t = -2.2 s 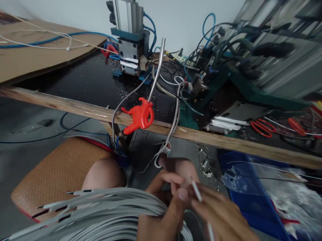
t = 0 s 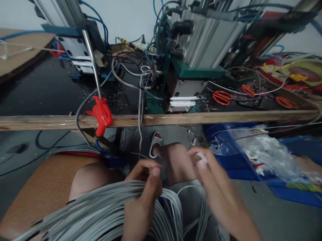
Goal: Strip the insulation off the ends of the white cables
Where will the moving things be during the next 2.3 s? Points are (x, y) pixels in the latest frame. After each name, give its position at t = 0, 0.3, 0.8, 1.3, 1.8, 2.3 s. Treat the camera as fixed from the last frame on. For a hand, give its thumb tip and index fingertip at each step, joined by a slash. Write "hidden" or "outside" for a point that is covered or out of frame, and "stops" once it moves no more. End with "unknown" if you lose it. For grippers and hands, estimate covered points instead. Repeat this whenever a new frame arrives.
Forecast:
large bundle of white cables: (106, 208) (101, 209) (98, 214) (97, 219) (93, 220) (93, 215)
single white cable: (203, 158) (168, 169) (162, 174) (159, 176) (157, 174) (157, 172)
left hand: (157, 162)/(159, 170) (160, 165)/(159, 169) (162, 169)/(161, 178) (154, 171)/(154, 181) (153, 170)/(153, 181) (153, 168)/(155, 176)
right hand: (198, 159)/(188, 153) (168, 173)/(158, 170) (165, 180)/(155, 174) (160, 179)/(150, 181) (158, 179)/(149, 179) (158, 178)/(151, 176)

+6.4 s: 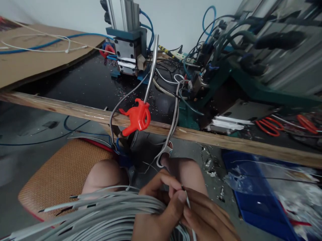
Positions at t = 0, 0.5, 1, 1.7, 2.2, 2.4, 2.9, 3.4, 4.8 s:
large bundle of white cables: (116, 213) (117, 213) (123, 213) (120, 220) (105, 240) outside outside outside (110, 231)
single white cable: (188, 202) (208, 192) (183, 188) (187, 192) hidden hidden hidden hidden hidden
single white cable: hidden hidden hidden hidden outside (243, 214) (203, 230) (205, 223) (194, 214)
left hand: (191, 187)/(182, 194) (182, 179)/(180, 187) (182, 175)/(184, 180) (193, 189)/(200, 180) (200, 204)/(208, 222) (206, 219)/(203, 224) (201, 219)/(207, 233) (206, 223)/(208, 234) (190, 209)/(187, 216)

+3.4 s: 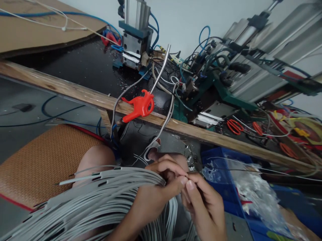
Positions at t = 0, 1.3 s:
large bundle of white cables: (116, 194) (117, 187)
single white cable: (187, 178) (179, 176)
left hand: (188, 176)/(188, 180) (177, 173)/(174, 177)
right hand: (185, 180)/(180, 196) (185, 180)/(175, 179)

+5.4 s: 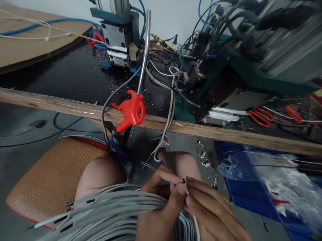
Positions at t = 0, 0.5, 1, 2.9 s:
large bundle of white cables: (116, 213) (126, 206) (135, 201) (129, 211)
single white cable: (188, 194) (189, 191) (190, 188) (194, 189)
red-handled scissors: (261, 117) (261, 117) (271, 113) (204, 215)

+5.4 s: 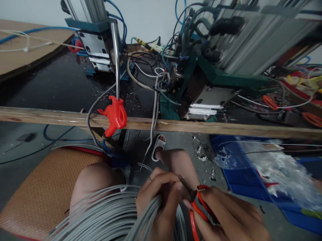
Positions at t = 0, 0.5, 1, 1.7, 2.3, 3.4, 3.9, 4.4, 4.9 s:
large bundle of white cables: (116, 214) (116, 220) (102, 232) (99, 229) outside outside outside outside hidden
single white cable: (180, 182) (189, 185) (176, 176) (171, 177) (155, 211) hidden hidden hidden hidden
red-handled scissors: hidden (212, 204) (227, 154) (240, 112) stops
small bunch of white cables: hidden hidden hidden hidden hidden hidden hidden (161, 172) (169, 153)
left hand: (178, 179)/(182, 186) (177, 177)/(181, 183) (178, 175)/(176, 174) (171, 176)/(174, 180) (151, 190)/(150, 191) outside outside outside unknown

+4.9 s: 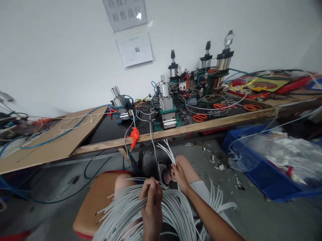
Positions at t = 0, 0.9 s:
large bundle of white cables: (136, 204) (129, 211)
left hand: (155, 181)/(156, 186) (146, 176)/(151, 181)

